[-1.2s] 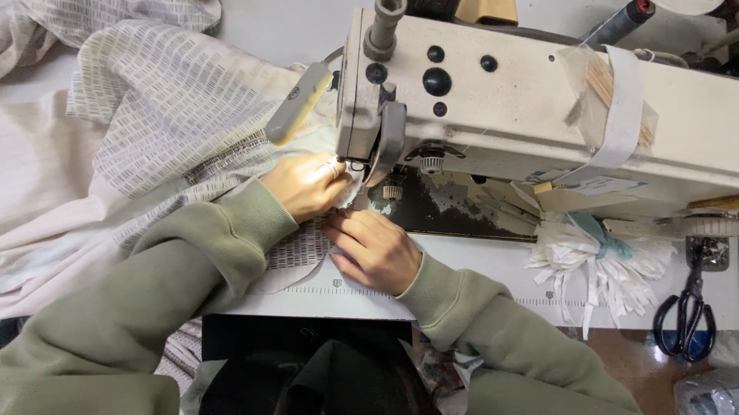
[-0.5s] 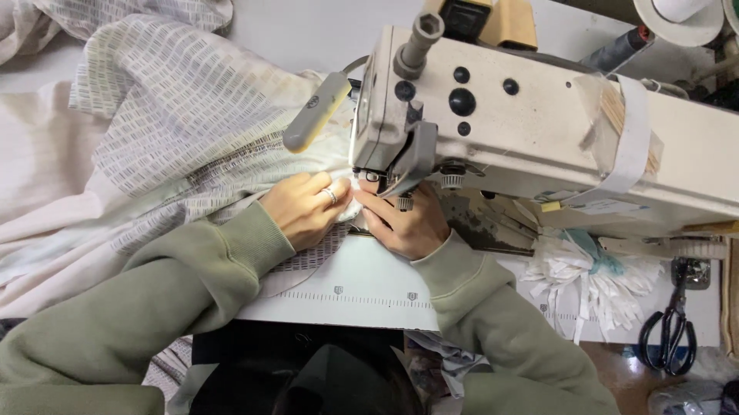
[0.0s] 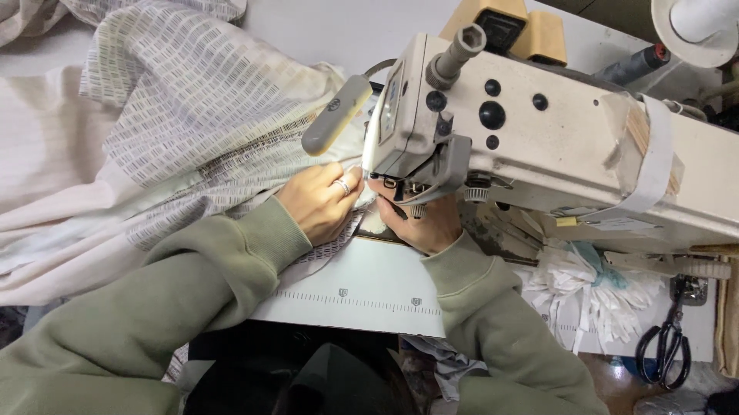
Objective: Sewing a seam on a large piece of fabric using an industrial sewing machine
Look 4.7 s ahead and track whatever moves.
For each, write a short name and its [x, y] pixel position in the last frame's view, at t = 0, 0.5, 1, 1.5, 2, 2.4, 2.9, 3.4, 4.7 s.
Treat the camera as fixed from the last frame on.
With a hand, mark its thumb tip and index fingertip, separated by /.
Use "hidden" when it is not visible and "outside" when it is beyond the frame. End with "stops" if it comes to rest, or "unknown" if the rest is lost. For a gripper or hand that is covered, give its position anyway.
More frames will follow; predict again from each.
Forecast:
left hand: [359, 198]/[355, 191] [351, 186]/[338, 184] [368, 173]/[354, 172] [358, 191]/[350, 190] [360, 194]/[355, 193] [359, 211]/[349, 208] [365, 193]/[361, 184] [360, 183]/[350, 183] [355, 187]/[352, 186]
right hand: [378, 194]/[375, 182] [344, 244]/[339, 223] [344, 251]/[346, 233] [343, 252]/[343, 233] [346, 251]/[347, 234] [370, 209]/[365, 189] [377, 191]/[373, 172] [344, 243]/[345, 225] [355, 226]/[356, 213]

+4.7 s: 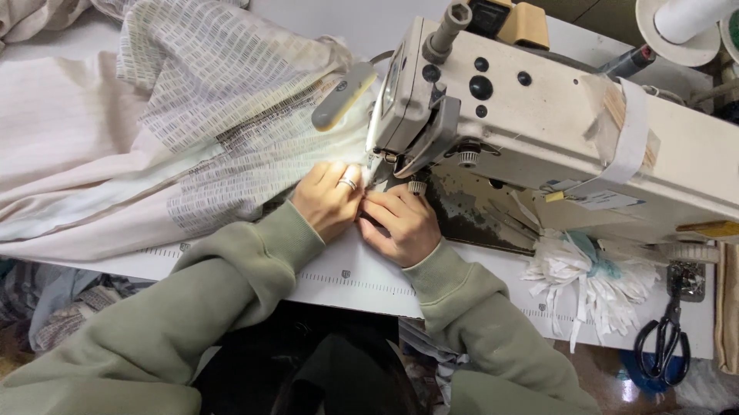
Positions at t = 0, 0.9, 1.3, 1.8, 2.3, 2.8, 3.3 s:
large cream fabric with grey dash pattern: [208, 124] [206, 129] [201, 128] [214, 82] [198, 93] [188, 99] [186, 104]
left hand: [360, 181]/[357, 181] [368, 184]/[362, 184] [225, 208]/[224, 176] [227, 98]/[203, 91] [303, 129]/[302, 128] [338, 171]/[342, 133] [356, 173]/[347, 173]
right hand: [359, 217]/[360, 205] [358, 218]/[360, 207] [357, 216]/[353, 197] [294, 250]/[292, 207] [292, 257]/[291, 215] [292, 255]/[294, 220] [293, 259]/[297, 228]

